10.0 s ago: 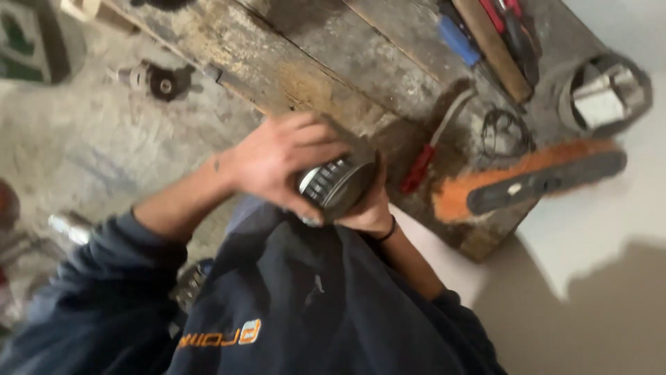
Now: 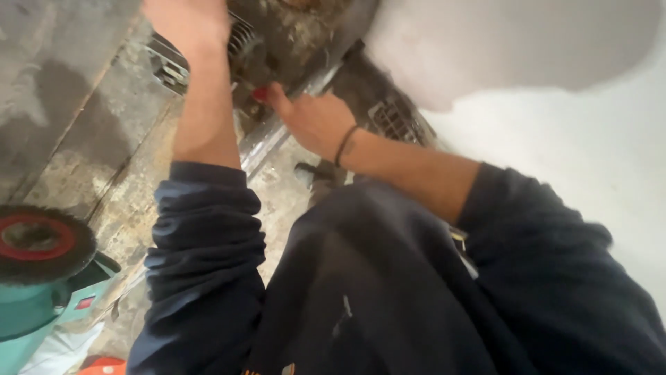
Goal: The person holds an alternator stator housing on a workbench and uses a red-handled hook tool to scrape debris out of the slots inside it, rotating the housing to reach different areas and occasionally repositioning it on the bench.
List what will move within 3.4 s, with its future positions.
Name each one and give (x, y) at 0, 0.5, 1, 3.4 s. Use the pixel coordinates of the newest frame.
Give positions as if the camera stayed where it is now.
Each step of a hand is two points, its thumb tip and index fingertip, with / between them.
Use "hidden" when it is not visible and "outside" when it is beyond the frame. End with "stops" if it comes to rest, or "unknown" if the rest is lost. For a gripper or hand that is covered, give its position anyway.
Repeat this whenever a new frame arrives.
red-handled curved metal tool: (260, 94) (242, 69) (259, 73) (268, 57)
right hand: (282, 104)/(263, 70) (277, 86)/(259, 51) (284, 87)/(270, 60) (276, 75)/(284, 68)

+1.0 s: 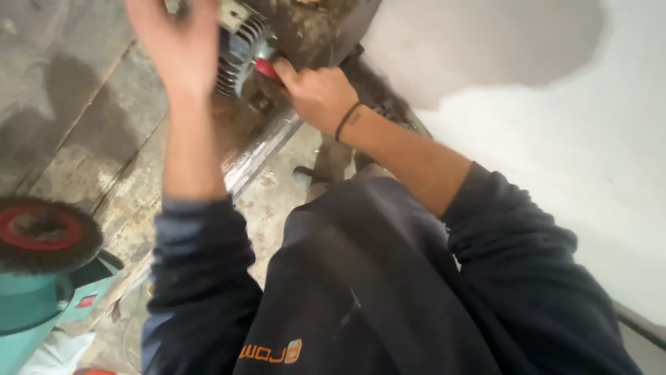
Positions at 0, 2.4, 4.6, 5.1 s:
red-handled curved metal tool: (264, 67) (274, 53) stops
right hand: (288, 81)/(276, 55) (280, 71)/(288, 64) (294, 80)/(298, 60) (301, 68)/(300, 52)

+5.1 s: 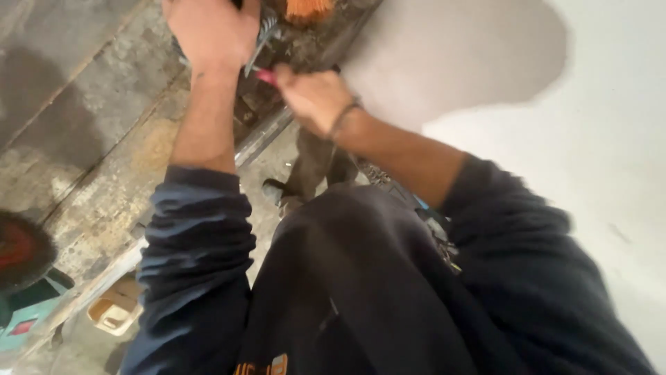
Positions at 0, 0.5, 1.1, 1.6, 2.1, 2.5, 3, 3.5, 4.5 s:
finned metal stator housing: hidden hidden (230, 26) (222, 40) (230, 46) (226, 28) (201, 76) (131, 113) (134, 92)
red-handled curved metal tool: (262, 74) (266, 59) (280, 64) (279, 81) (269, 74) (271, 65) (253, 101) (214, 138) (195, 105)
right hand: (290, 87)/(289, 72) (294, 81)/(292, 68) (285, 80)/(287, 76) (279, 94)/(280, 86) (273, 91)/(272, 80) (274, 85)/(277, 81) (253, 111)/(250, 109) (209, 144)/(224, 143) (194, 121)/(201, 113)

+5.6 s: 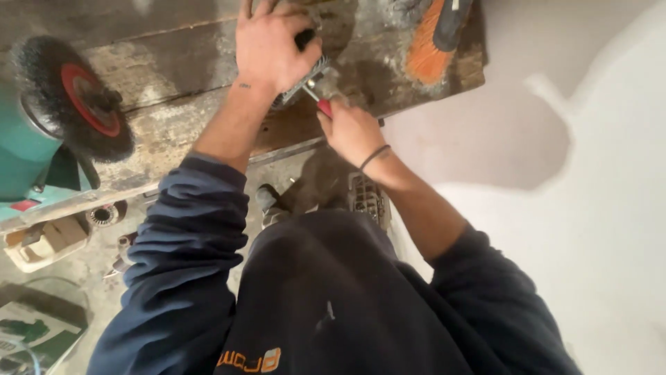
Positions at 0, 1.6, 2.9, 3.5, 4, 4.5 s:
finned metal stator housing: (296, 57) hidden (307, 49) (306, 44) (304, 48) (307, 54)
red-handled curved metal tool: (321, 103) (339, 80) (324, 99) (315, 93) (310, 85) (320, 101)
right hand: (315, 105)/(327, 102) (335, 87)/(339, 94) (317, 101)/(315, 106) (308, 100)/(307, 106) (305, 95)/(312, 105) (316, 100)/(326, 98)

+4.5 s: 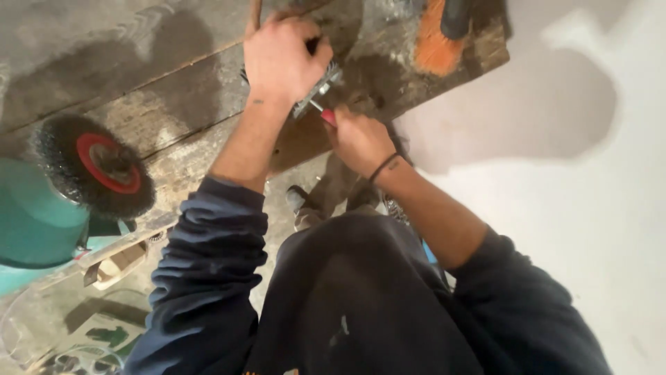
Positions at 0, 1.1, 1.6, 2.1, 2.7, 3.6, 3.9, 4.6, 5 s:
finned metal stator housing: (302, 71) (302, 76) (294, 80) (287, 108) (272, 85) (223, 70) (237, 71) (246, 73) (248, 72)
red-handled curved metal tool: (325, 112) (350, 133) (422, 204) (419, 190) (370, 166) (363, 95) (341, 70) (310, 83) (292, 96)
left hand: (326, 32)/(317, 32) (305, 51)/(308, 40) (286, 55)/(274, 41) (263, 102)/(248, 92) (295, 110)/(241, 57) (184, 43)/(178, 29) (208, 48)/(186, 37) (223, 56)/(207, 55) (221, 46)/(205, 54)
right hand: (320, 114)/(331, 108) (371, 155)/(371, 164) (422, 211)/(416, 209) (433, 205)/(430, 198) (390, 185)/(389, 174) (388, 107)/(379, 88) (375, 79)/(357, 61) (339, 80)/(329, 71) (321, 100)/(310, 121)

